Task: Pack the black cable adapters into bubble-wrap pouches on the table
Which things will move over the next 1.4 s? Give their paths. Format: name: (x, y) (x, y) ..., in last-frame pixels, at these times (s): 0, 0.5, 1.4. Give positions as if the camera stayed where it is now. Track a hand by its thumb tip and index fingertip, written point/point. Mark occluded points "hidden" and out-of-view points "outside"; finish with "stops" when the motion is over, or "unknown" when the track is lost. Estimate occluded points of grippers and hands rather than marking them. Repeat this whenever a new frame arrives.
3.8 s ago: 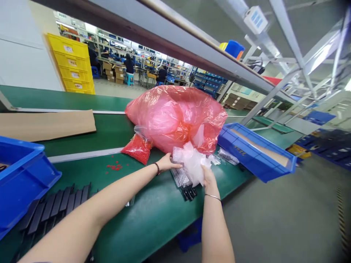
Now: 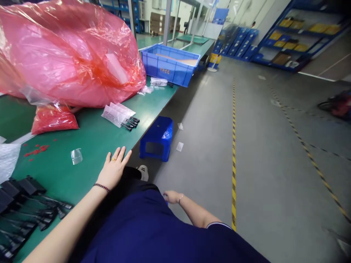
bubble-wrap pouch: (179, 146) (179, 146) (186, 138)
left hand: (119, 164)/(132, 152) (121, 164)/(130, 152) (178, 120)/(177, 118)
right hand: (162, 187)/(162, 183) (178, 189)/(179, 186) (184, 141)/(185, 142)

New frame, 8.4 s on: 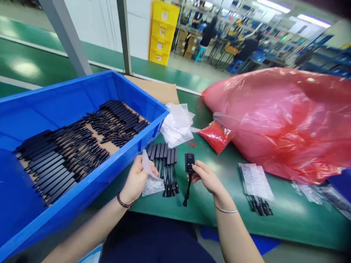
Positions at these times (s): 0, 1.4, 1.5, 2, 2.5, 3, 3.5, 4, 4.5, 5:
bubble-wrap pouch: (150, 175) (180, 173) (181, 173) (185, 172) (183, 170) (182, 171) (181, 171) (182, 172) (177, 167) (178, 169)
black cable adapter: (189, 165) (186, 166) (186, 167) (189, 166) (187, 165) (185, 165) (184, 165) (186, 167) (182, 162) (183, 164)
clear protective film strip: hidden hidden hidden hidden hidden hidden hidden hidden (213, 162) (199, 170)
left hand: (154, 166)/(152, 160) (189, 164)/(189, 155) (189, 164)/(189, 156) (189, 164)/(188, 156) (189, 165)/(188, 156) (187, 163)/(188, 154) (186, 162)/(187, 154) (189, 165)/(189, 156) (185, 158)/(184, 152) (186, 160)/(185, 153)
right hand: (191, 165)/(191, 170) (193, 166)/(192, 159) (193, 166)/(192, 160) (194, 165)/(192, 161) (194, 165)/(192, 161) (192, 165)/(192, 157) (191, 164)/(191, 159) (193, 163)/(193, 161) (218, 162)/(219, 162) (206, 170)/(205, 169)

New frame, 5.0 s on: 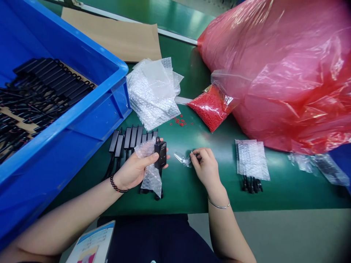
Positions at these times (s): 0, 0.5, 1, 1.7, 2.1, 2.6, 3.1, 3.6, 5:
bubble-wrap pouch: (150, 167) (146, 166) (141, 164) (168, 181) (132, 141) (114, 135) (123, 128) (143, 135) (139, 144)
black cable adapter: (160, 155) (156, 152) (190, 130) (200, 126) (198, 137) (167, 150) (162, 155) (152, 150) (146, 153)
left hand: (160, 154)/(163, 141) (153, 150)/(157, 136) (148, 153)/(154, 136) (151, 161)/(163, 148) (140, 144)/(145, 148) (121, 134)/(128, 139) (130, 143)/(136, 135) (156, 162)/(154, 147) (149, 146)/(151, 144)
right hand: (193, 155)/(193, 154) (182, 165)/(184, 157) (184, 154)/(177, 152) (188, 155)/(191, 146) (193, 161)/(184, 154) (175, 166)/(166, 166) (170, 165)/(168, 175) (163, 167)/(163, 177) (155, 171)/(153, 178)

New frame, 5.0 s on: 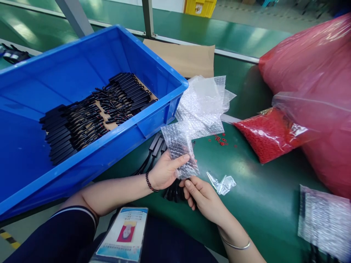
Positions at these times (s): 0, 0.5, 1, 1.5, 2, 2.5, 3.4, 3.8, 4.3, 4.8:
bubble-wrap pouch: (180, 150) (172, 138) (171, 139) (170, 137) (168, 134) stops
left hand: (189, 155)/(190, 154) (182, 143)/(182, 141) (182, 143)/(183, 141) (177, 138)/(179, 137) (166, 132)/(176, 135) (164, 130)/(173, 131) stops
right hand: (186, 181)/(181, 188) (184, 183)/(180, 190) (183, 183)/(180, 190) (181, 184)/(179, 191) (182, 188)/(183, 198) (183, 189)/(186, 202) (182, 189)/(186, 202) (182, 189)/(185, 201) (182, 189)/(186, 201) (185, 186)/(181, 192)

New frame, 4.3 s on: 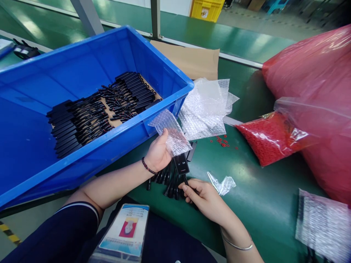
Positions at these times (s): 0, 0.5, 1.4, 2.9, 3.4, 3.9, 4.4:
bubble-wrap pouch: (171, 132) (171, 132) (171, 131) (184, 143) (175, 134) (185, 149) (186, 151)
black cable adapter: (180, 162) (181, 163) (180, 165) (185, 161) (179, 152) (182, 150) (185, 153)
left hand: (166, 128)/(179, 131) (167, 129)/(179, 131) (167, 127)/(180, 132) (191, 151)/(192, 148) (188, 147)/(186, 145) (190, 160)/(195, 157) (198, 169)/(199, 173)
right hand: (184, 186)/(186, 198) (186, 184)/(182, 190) (188, 181)/(188, 183) (188, 180)/(184, 185) (185, 184)/(181, 180) (185, 184)/(188, 181) (198, 183)/(194, 180)

